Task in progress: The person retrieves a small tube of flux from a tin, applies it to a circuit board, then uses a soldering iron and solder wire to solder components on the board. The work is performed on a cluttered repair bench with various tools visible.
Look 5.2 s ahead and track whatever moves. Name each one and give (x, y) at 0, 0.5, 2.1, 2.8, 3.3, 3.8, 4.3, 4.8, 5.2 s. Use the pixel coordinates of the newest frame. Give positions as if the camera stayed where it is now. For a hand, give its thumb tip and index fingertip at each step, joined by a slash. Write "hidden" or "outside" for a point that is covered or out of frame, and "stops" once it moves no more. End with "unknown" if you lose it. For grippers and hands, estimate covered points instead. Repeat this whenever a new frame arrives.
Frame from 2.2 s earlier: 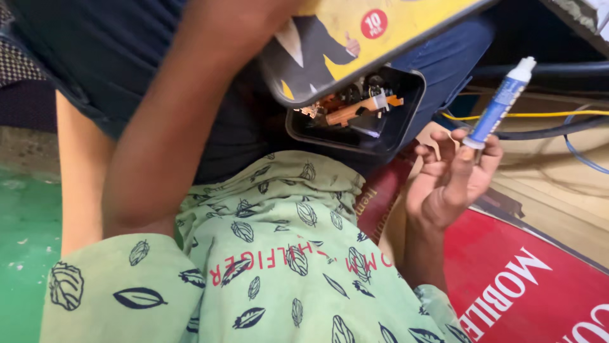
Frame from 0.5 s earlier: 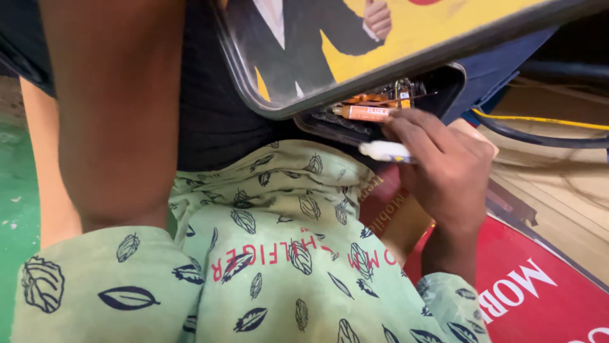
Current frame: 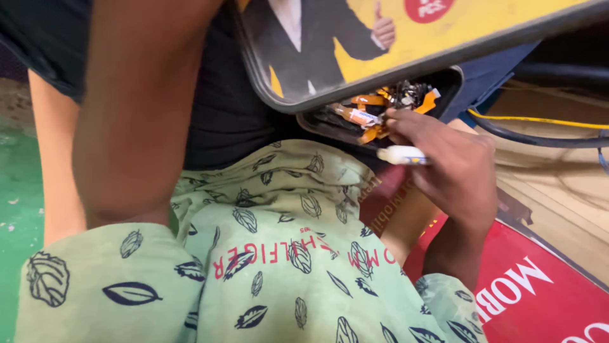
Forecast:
flux syringe with blue label: (411, 156) (518, 172) (522, 35) hidden hidden (382, 33) (365, 37) (370, 41) (370, 41)
yellow printed tin lid: hidden (406, 115) outside hidden hidden hidden hidden hidden hidden
black tin box of parts: (381, 112) (379, 154) (306, 75) hidden hidden hidden hidden hidden hidden
right hand: (411, 156)/(399, 130) (483, 152)/(486, 139) (500, 31)/(461, 22) unknown

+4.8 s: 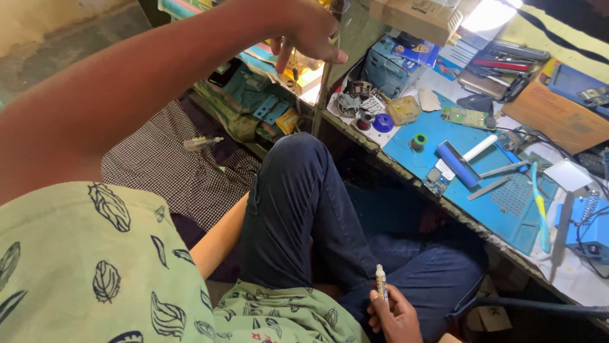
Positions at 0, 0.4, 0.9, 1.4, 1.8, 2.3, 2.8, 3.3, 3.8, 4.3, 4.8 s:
clear plastic cup with green tape: hidden hidden hidden hidden hidden (329, 45) (329, 46) (317, 43) (316, 44) (321, 50) (330, 53)
left hand: (338, 57)/(323, 28) (342, 48)/(326, 32) (338, 49)/(330, 29) (339, 50)/(328, 42) (337, 52)/(323, 41) (308, 70)/(307, 54) (318, 56)/(330, 37) (307, 89)/(296, 69) (290, 58)/(314, 69) (296, 55)/(319, 75) (310, 70)/(310, 68)

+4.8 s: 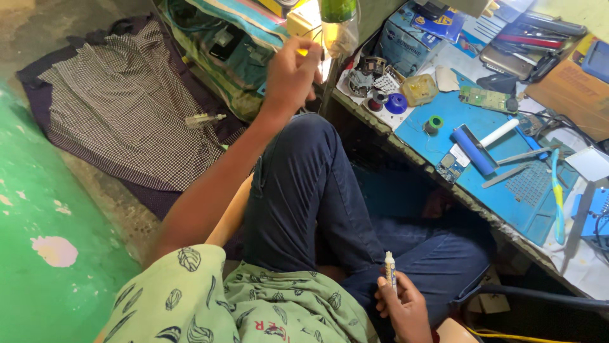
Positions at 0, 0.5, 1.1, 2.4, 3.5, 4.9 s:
left hand: (317, 42)/(316, 40) (341, 47)/outside (304, 38)/(328, 19) (310, 48)/(312, 27) (321, 51)/(306, 57) (326, 53)/(330, 54)

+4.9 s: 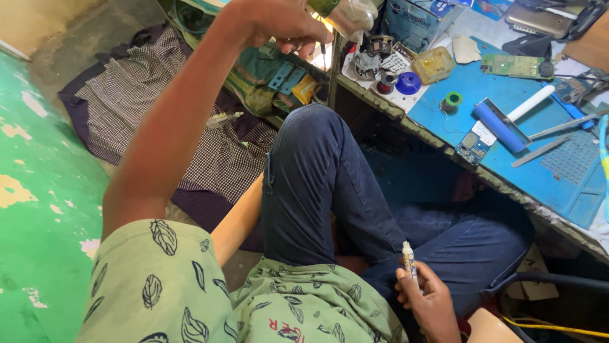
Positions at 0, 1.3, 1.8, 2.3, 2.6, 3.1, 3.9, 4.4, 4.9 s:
clear plastic cup with green tape: (346, 11) (357, 15) (362, 14) (368, 10) (368, 11) (369, 13) (358, 12) (360, 11) (354, 19)
left hand: (327, 39)/(333, 40) (335, 41)/(358, 29) (343, 41)/(358, 34) (344, 48)/(337, 55) (349, 37)/(344, 49) (350, 5)/(349, 31) outside/(317, 15) outside/(299, 13) (378, 76)/(368, 70)

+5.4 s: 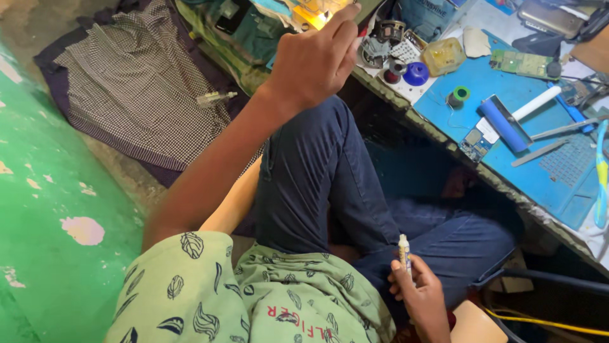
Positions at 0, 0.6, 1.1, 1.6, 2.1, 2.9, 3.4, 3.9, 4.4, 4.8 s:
flux syringe with blue label: (404, 256) (478, 276) (477, 245) (500, 238) (471, 235) (460, 234) (441, 233) (454, 229) (445, 225) (441, 224)
syringe needle tip: hidden (433, 186) (441, 205) (437, 209) (439, 218) hidden hidden (435, 182) (433, 188) (429, 195)
left hand: (356, 42)/(352, 29) (421, 177)/(433, 186) (431, 198)/(439, 197) (426, 200)/(429, 191) (425, 224)/(434, 206) (377, 321)/(389, 318) (395, 280)/(414, 269) (410, 180)/(436, 170) (416, 187)/(431, 178) (412, 196)/(427, 186)
right hand: (396, 264)/(394, 256) (448, 261)/(454, 256) (444, 212)/(456, 210) (469, 219)/(460, 224) (444, 224)/(435, 231) (434, 232)/(427, 218) (421, 242)/(432, 222) (439, 229)/(461, 213) (440, 229)/(453, 204) (434, 230)/(451, 209)

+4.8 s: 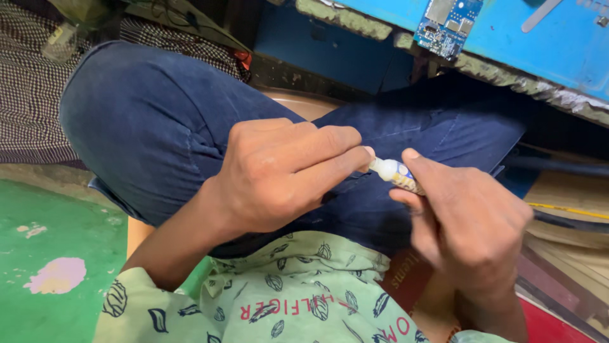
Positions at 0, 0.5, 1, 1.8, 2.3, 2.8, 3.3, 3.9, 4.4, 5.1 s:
flux syringe with blue label: (403, 177) (407, 180) (405, 182) (410, 186) (414, 172) (405, 171) (398, 172) (404, 161) (400, 153) (399, 154)
syringe needle tip: (370, 162) (378, 173) (382, 176) (384, 181) (384, 155) (380, 97) (424, 95) (426, 87) (423, 79) (423, 81)
left hand: (345, 171)/(363, 150) (353, 181)/(376, 161) (356, 183)/(376, 161) (362, 185)/(384, 165) (402, 169)/(416, 141) (378, 102)/(400, 115) (405, 136)/(433, 124) (409, 124)/(435, 114) (407, 119)/(433, 108) (403, 120)/(431, 111)
right hand: (397, 183)/(413, 153) (396, 188)/(413, 165) (395, 197)/(411, 171) (384, 191)/(408, 170) (400, 179)/(428, 162) outside/(420, 198) (346, 283)/(387, 199) (355, 253)/(391, 191) (358, 243)/(387, 183) (350, 240)/(383, 183)

